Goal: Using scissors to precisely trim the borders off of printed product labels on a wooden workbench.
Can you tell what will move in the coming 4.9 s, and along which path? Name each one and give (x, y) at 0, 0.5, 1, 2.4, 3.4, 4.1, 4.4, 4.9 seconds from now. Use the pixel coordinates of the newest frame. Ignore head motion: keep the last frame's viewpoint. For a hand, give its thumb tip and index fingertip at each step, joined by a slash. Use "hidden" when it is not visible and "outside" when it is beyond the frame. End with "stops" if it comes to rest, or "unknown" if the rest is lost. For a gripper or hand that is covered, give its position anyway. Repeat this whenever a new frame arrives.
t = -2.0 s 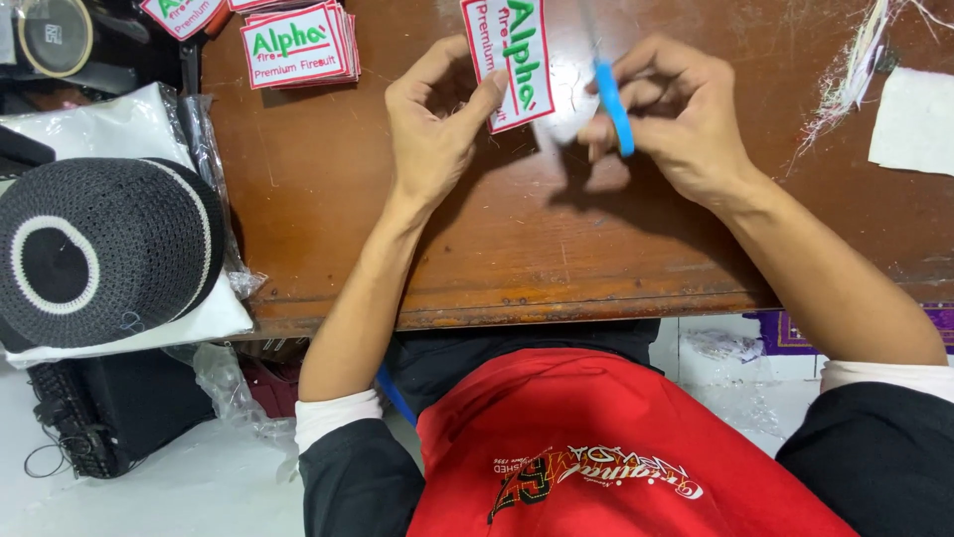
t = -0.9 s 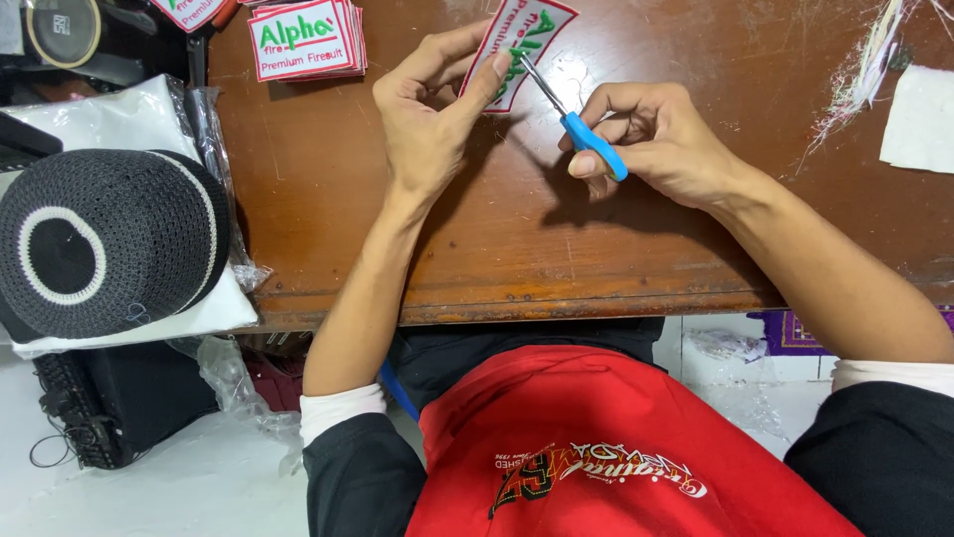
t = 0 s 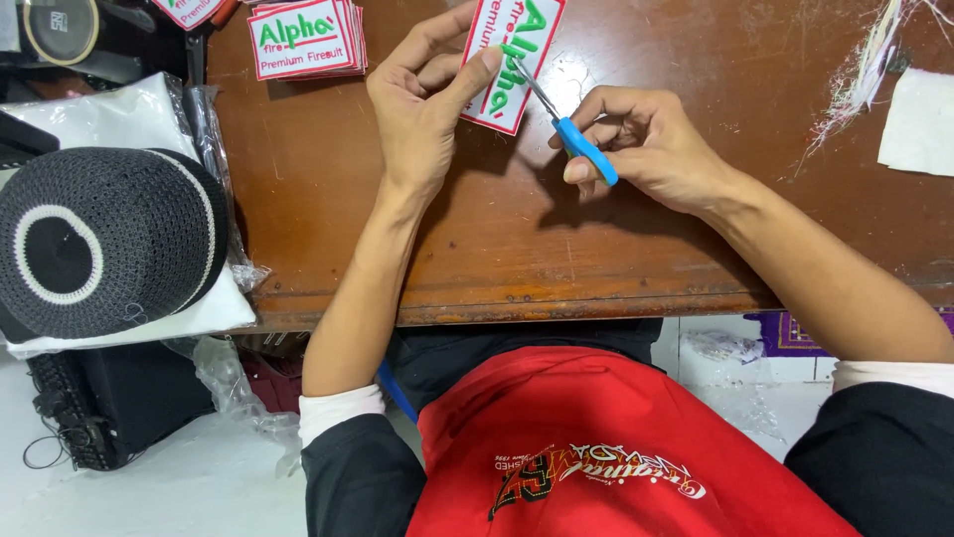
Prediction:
blue-handled scissors: (565, 128) (565, 127) (563, 126) (564, 108) stops
right hand: (567, 177)/(573, 147) (573, 173)/(568, 145) (570, 170)/(571, 148) (552, 143)/(579, 104) (585, 121)/(592, 91) (589, 111)/(594, 90) (585, 124)/(594, 96) (578, 127)/(592, 97)

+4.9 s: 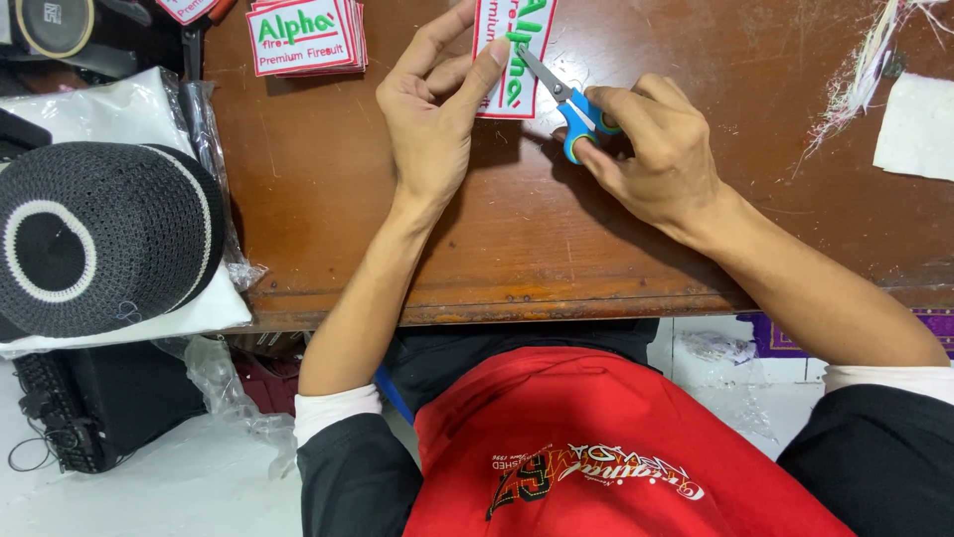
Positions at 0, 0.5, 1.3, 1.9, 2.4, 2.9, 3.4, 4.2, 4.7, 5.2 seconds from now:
white Alpha patch with red border: (513, 46) (513, 46) (502, 32) (497, 35) (501, 30) (509, 33) (531, 41) (540, 21) (547, 26) (543, 18)
blue-handled scissors: (571, 103) (575, 100) (598, 84) (592, 86) (620, 57) (615, 73) (574, 130) (571, 131) (576, 123) (575, 116)
left hand: (502, 50)/(477, 6) (502, 52)/(477, 4) (487, 41)/(480, 9) (483, 44)/(471, 9) (492, 50)/(456, 3) (497, 51)/outside (509, 57)/(500, 18) (496, 39)/(502, 22) (509, 49)/(511, 45) (504, 44)/(501, 39)
right hand: (581, 126)/(596, 96) (593, 122)/(599, 92) (583, 135)/(605, 102) (576, 141)/(600, 110) (594, 104)/(631, 83) (593, 128)/(611, 97) (574, 178)/(575, 146) (570, 178)/(580, 152) (578, 165)/(580, 148) (579, 158)/(577, 145)

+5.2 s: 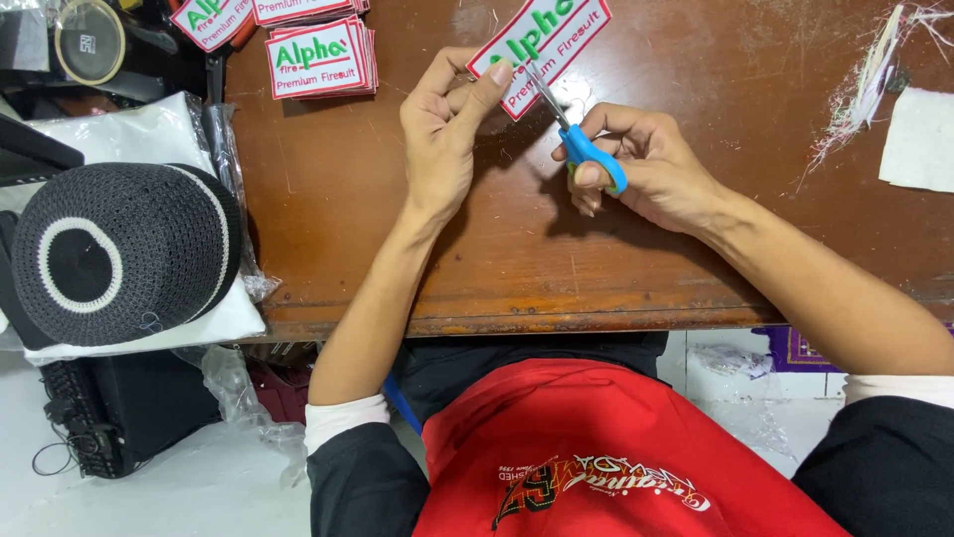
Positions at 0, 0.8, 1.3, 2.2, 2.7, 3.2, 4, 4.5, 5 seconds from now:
blue-handled scissors: (574, 137) (574, 139) (574, 139) (569, 137) (564, 139) (557, 158) (573, 124) (575, 118) (628, 72)
left hand: (503, 72)/(501, 67) (502, 70)/(505, 66) (506, 73)/(514, 60) (505, 70)/(513, 60) (501, 66)/(517, 62) (504, 67)/(514, 63) (518, 85)/(507, 52) (519, 89)/(508, 49) (535, 100)/(525, 73)
right hand: (577, 178)/(576, 164) (577, 182)/(577, 162) (575, 184)/(577, 162) (570, 181)/(568, 159) (566, 178)/(568, 149) (561, 211)/(563, 175) (564, 163)/(589, 124) (577, 146)/(595, 111) (586, 118)/(632, 75)

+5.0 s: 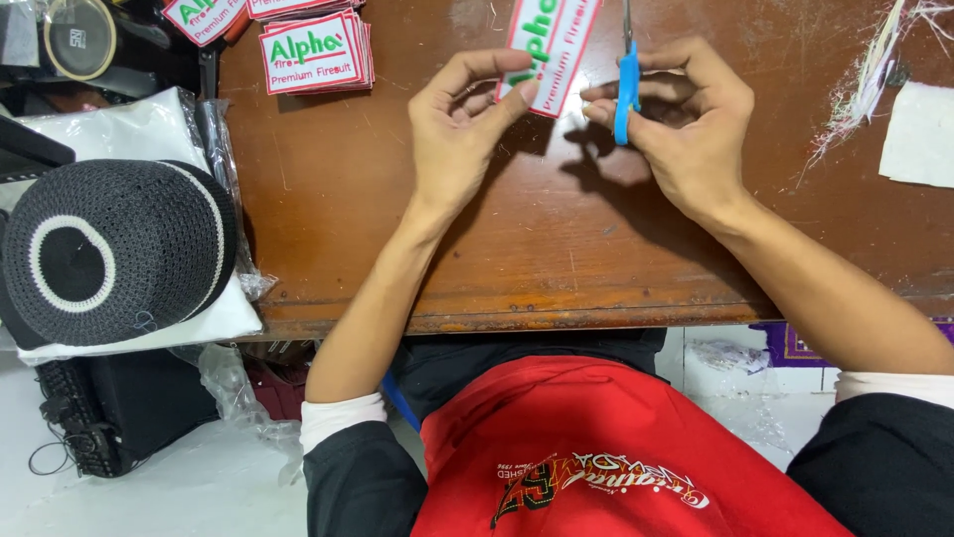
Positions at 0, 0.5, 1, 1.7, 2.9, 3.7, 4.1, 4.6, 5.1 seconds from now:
white Alpha patch with red border: (546, 48) (588, 60) (571, 67) (567, 89) (582, 94) (582, 99) (580, 100) (577, 109) (573, 117)
blue-handled scissors: (628, 66) (612, 82) (603, 92) (609, 86) (628, 72) (623, 77) (616, 84) (612, 86) (625, 72)
left hand: (533, 94)/(523, 67) (562, 102)/(567, 81) (564, 105)/(560, 106) (566, 124)/(557, 94) (577, 114)/(580, 99) (574, 119)/(575, 108) (568, 119)/(572, 116) (567, 124)/(565, 121) (566, 130)/(568, 117)
right hand: (585, 113)/(632, 68) (613, 113)/(633, 75) (604, 113)/(623, 77) (615, 117)/(628, 74) (590, 111)/(643, 71) (591, 112)/(638, 74) (586, 115)/(630, 74) (581, 122)/(624, 79) (588, 114)/(637, 76)

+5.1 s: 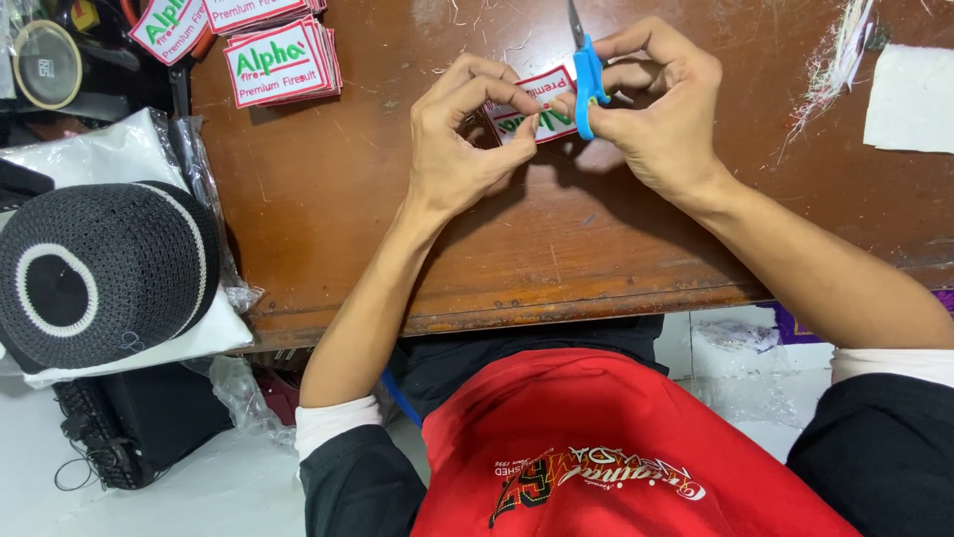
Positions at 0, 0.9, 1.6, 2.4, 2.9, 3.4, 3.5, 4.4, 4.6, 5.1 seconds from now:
white Alpha patch with red border: (537, 109) (538, 106) (538, 106) (538, 100) (492, 75) (478, 75) (478, 76) (474, 83) (475, 84) (470, 73)
blue-handled scissors: (586, 60) (585, 59) (584, 59) (594, 48) (576, 68) (555, 81) (554, 79) (559, 82) (560, 82) (562, 74)
left hand: (530, 123)/(530, 110) (539, 114)/(537, 107) (540, 116)/(535, 108) (537, 115)/(532, 112) (494, 75)/(454, 23) (476, 72)/(449, 36) (478, 75)/(451, 39) (475, 74)/(448, 41) (476, 75)/(449, 42) (466, 69)/(443, 26)
right hand: (553, 105)/(598, 63) (553, 105)/(597, 64) (550, 106)/(597, 64) (558, 95)/(605, 54) (563, 107)/(597, 57) (582, 97)/(581, 60) (579, 91)/(580, 58) (589, 76)/(583, 56) (593, 76)/(581, 58) (579, 99)/(584, 61)

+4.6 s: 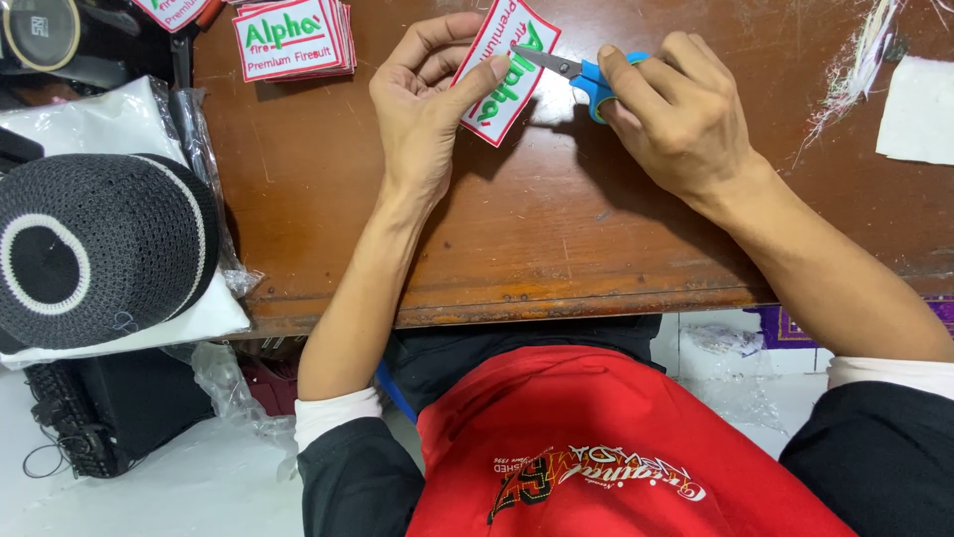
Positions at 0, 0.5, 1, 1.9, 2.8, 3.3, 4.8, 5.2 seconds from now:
white Alpha patch with red border: (504, 72) (499, 60) (491, 47) (497, 29) (533, 46) (540, 44) (554, 68) (575, 40)
blue-handled scissors: (586, 76) (589, 67) (606, 59) (604, 71) (575, 108) (578, 110) (654, 17) outside
left hand: (506, 62)/(479, 27) (496, 56)/(474, 10) (482, 48)/(470, 15) (477, 40)/(462, 24) (513, 67)/(509, 20) (506, 59)/(505, 26) (454, 13)/(508, 41) (540, 86)/(526, 74)
right hand: (619, 72)/(610, 52) (604, 95)/(614, 56) (587, 112)/(618, 78) (597, 119)/(599, 101) (570, 160)/(585, 135) (576, 160)/(587, 137) (606, 72)/(657, 27) (627, 42)/(684, 4)

